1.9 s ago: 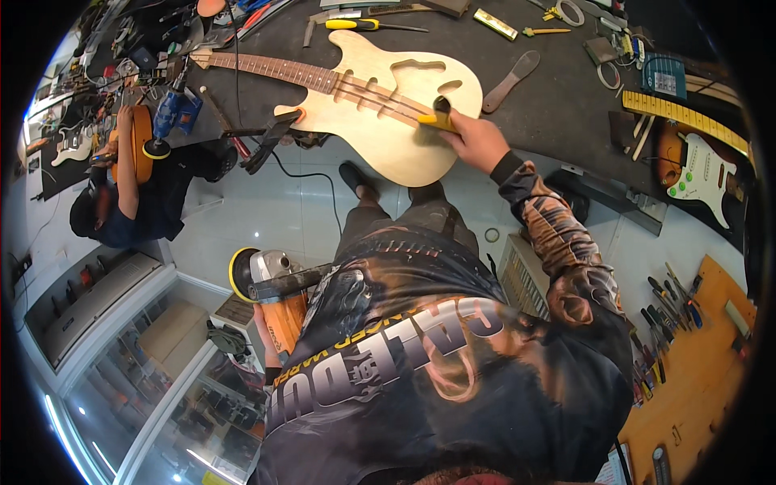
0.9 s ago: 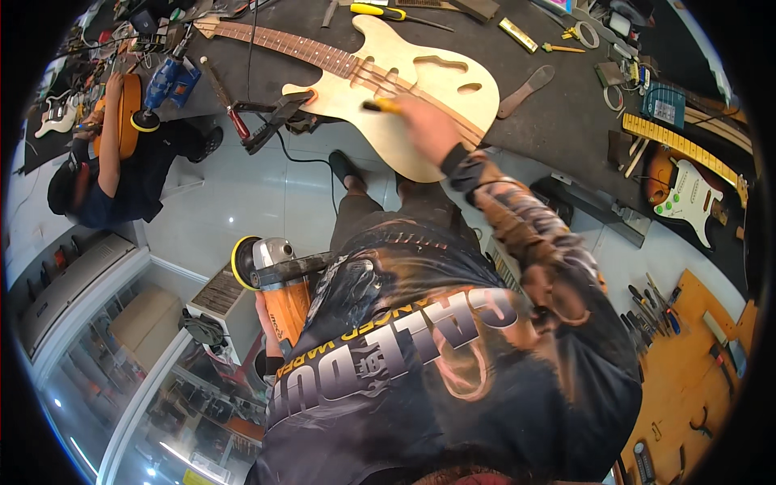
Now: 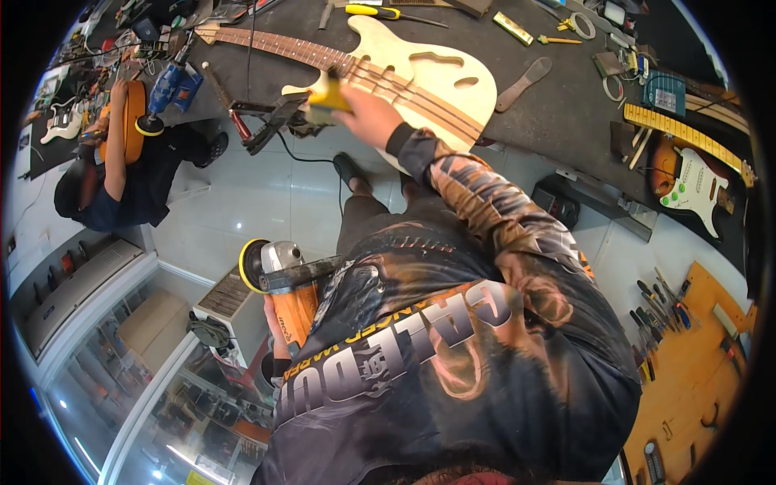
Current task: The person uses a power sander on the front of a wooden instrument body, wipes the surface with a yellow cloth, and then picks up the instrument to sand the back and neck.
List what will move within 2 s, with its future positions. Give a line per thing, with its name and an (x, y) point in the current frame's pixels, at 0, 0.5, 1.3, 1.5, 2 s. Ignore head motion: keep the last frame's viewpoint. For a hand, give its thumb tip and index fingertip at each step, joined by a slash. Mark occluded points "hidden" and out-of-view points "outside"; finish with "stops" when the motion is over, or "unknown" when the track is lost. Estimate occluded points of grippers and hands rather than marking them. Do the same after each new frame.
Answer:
yellow-handled paintbrush: (327, 97) (334, 116) (328, 73) (349, 85) (477, 64)
right hand: (339, 116)/(346, 101) (356, 113)/(349, 102) (324, 92)/(329, 76) (351, 105)/(359, 92) (485, 86)/(492, 79)

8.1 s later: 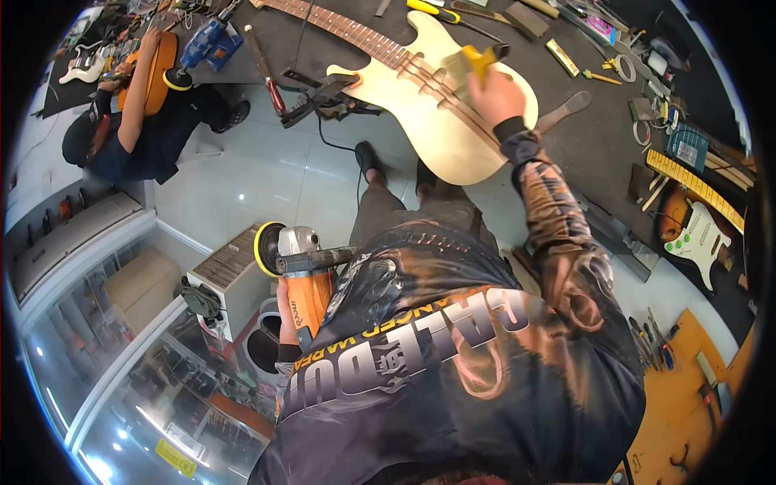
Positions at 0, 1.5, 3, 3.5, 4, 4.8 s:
yellow-handled paintbrush: (475, 62) (465, 151) (583, 136) (479, 123) (429, 112) (521, 133)
right hand: (461, 78)/(480, 83) (463, 165)/(476, 166) (559, 136)/(566, 145) (479, 135)/(486, 134) (433, 128)/(445, 121) (513, 146)/(522, 146)

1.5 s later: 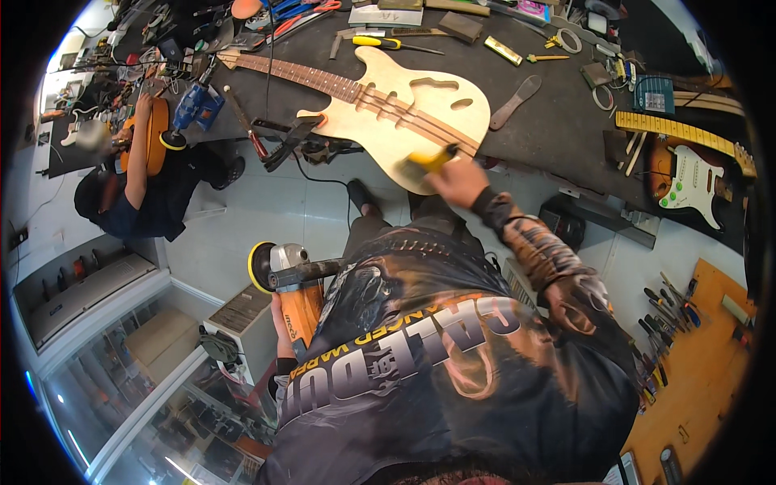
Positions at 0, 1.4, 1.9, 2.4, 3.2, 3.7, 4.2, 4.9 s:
yellow-handled paintbrush: (428, 161) (537, 116) (435, 132) (387, 133) (477, 131) (412, 152) (550, 81) (499, 124)
right hand: (433, 177)/(446, 175) (518, 126)/(529, 133) (442, 146)/(451, 143) (397, 148)/(409, 140) (477, 147)/(487, 146) (422, 175)/(424, 164) (534, 88)/(546, 90) (492, 137)/(504, 148)

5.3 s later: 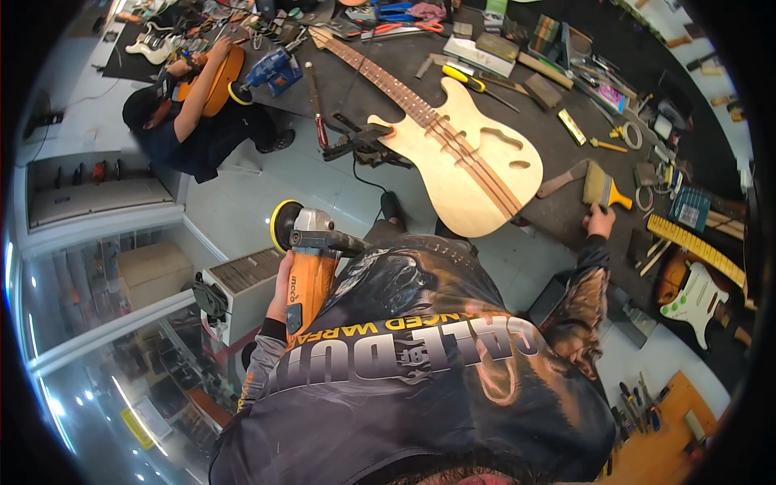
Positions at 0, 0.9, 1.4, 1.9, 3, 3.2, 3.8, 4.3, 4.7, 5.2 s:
orange power sander: (310, 262) (280, 245) (264, 253) (275, 236) (616, 218) (625, 216) (623, 202) (632, 207) stops
black power cord: (364, 182) (364, 182) (364, 182) (364, 182) (364, 182) (364, 182) (364, 182) (365, 168) (366, 155) (319, 149)
left hand: (285, 251)/(315, 249) (262, 224)/(293, 231) (252, 234)/(281, 245) (267, 221)/(299, 231) (628, 225)/(612, 199) (628, 218)/(618, 188) (592, 229)/(592, 207) (343, 177)/(332, 169) (344, 140)/(340, 142) (317, 126)/(323, 119)
right hand: (590, 197)/(597, 199) outside (407, 301)/(420, 311) (355, 280)/(364, 272) (606, 240)/(614, 215) (620, 234)/(621, 208) (620, 222)/(626, 202) (576, 208)/(582, 187) (375, 193)/(369, 177) (317, 200)/(319, 183)

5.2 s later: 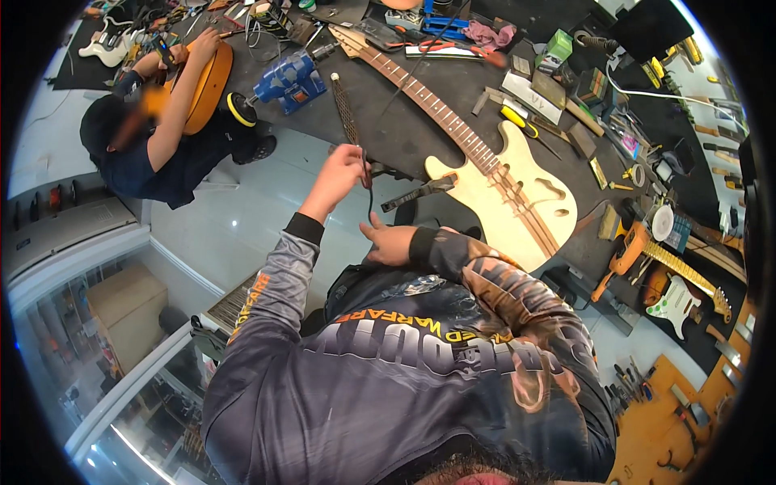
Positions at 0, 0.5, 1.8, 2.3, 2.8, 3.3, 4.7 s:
black bar clamp with orange pads: (415, 194) (426, 191) (425, 191) (401, 226) (387, 210) (411, 203) (469, 228)
black power cord: (369, 194) (392, 136) stops
left hand: (368, 167)/(371, 156) (420, 217)/(398, 209) (423, 194)/(423, 201) (393, 228)/(392, 234) (363, 211)/(394, 224) (392, 220)/(431, 230) (472, 246)/(470, 250)
right hand: (372, 253)/(366, 229) (447, 210)/(457, 182) (441, 231)/(456, 218) (435, 263)/(446, 244) (452, 225)/(453, 214) (507, 217)/(500, 213) (526, 214)/(502, 202)

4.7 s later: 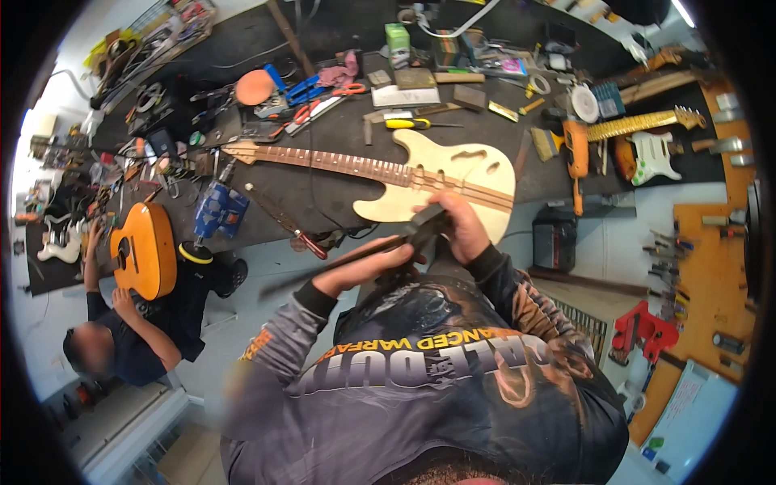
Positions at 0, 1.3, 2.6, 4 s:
black bar clamp with orange pads: (406, 239) (511, 88) hidden hidden
black power cord: (314, 206) (314, 206) (344, 238) (440, 129)
left hand: (415, 251)/(425, 254) (429, 287)/(415, 276) (332, 218)/(336, 225) (356, 171)/(363, 161)
right hand: (450, 195)/(428, 199) (527, 102)/(519, 102) (437, 226)/(425, 211) (511, 184)/(515, 184)

